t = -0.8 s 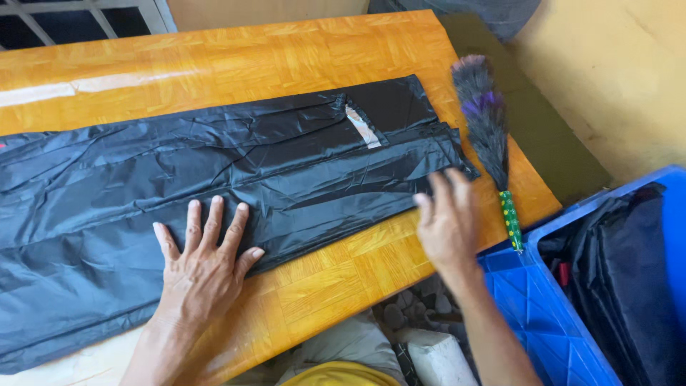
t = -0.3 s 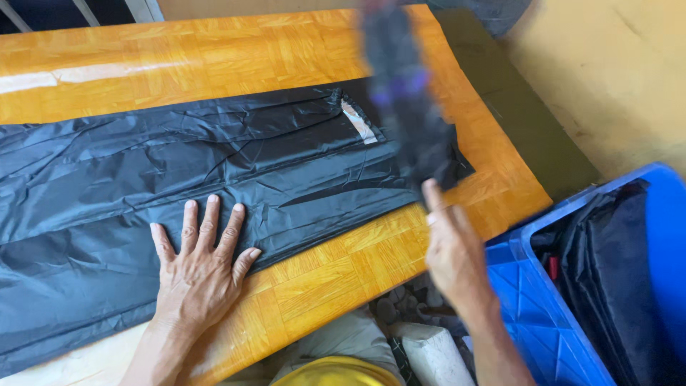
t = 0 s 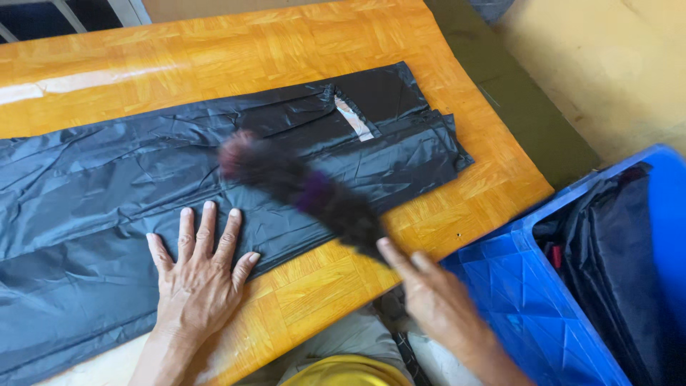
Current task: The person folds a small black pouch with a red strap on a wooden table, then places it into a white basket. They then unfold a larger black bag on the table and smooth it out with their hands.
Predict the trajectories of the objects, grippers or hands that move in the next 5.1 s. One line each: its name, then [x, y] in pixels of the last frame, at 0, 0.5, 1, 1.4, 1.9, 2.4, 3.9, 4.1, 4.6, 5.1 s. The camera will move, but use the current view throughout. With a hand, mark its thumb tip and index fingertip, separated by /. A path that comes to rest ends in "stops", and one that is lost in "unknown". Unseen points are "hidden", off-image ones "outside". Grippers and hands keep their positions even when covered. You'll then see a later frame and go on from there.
black and purple feather duster with green handle: [341, 214] [349, 227] [228, 241] [75, 300] [405, 115] [209, 181] [380, 113] [433, 100] [452, 88] [452, 116]
left hand: [255, 263]/[236, 226] [254, 263]/[236, 218] [273, 312]/[213, 238] [264, 313]/[206, 244] [258, 249]/[213, 207] [207, 238]/[118, 228] [205, 241]/[119, 236] [204, 240]/[119, 233] [214, 239]/[153, 217] [223, 243]/[163, 220]
right hand: [423, 294]/[389, 245] [431, 293]/[410, 249] [326, 295]/[295, 271] [248, 280]/[217, 272] [440, 187]/[429, 156] [317, 211]/[281, 190] [421, 179]/[415, 148] [459, 166]/[458, 140] [424, 106]/[428, 91] [187, 132]/[175, 114]

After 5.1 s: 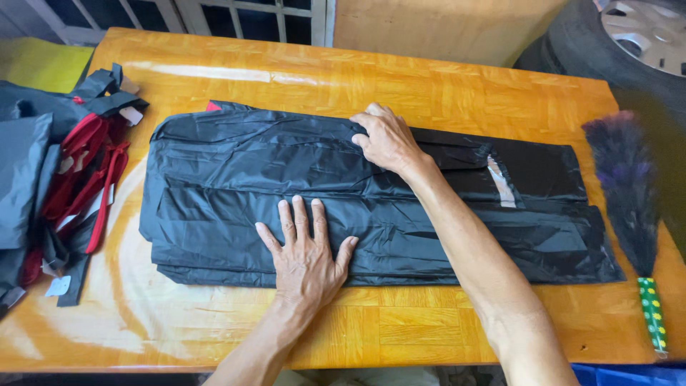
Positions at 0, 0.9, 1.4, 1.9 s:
left hand: [355, 246]/[319, 207] [354, 245]/[312, 212] [341, 300]/[308, 303] [350, 260]/[335, 220]
right hand: [357, 143]/[353, 127] [358, 163]/[354, 151] [372, 268]/[366, 272] [600, 260]/[631, 261]

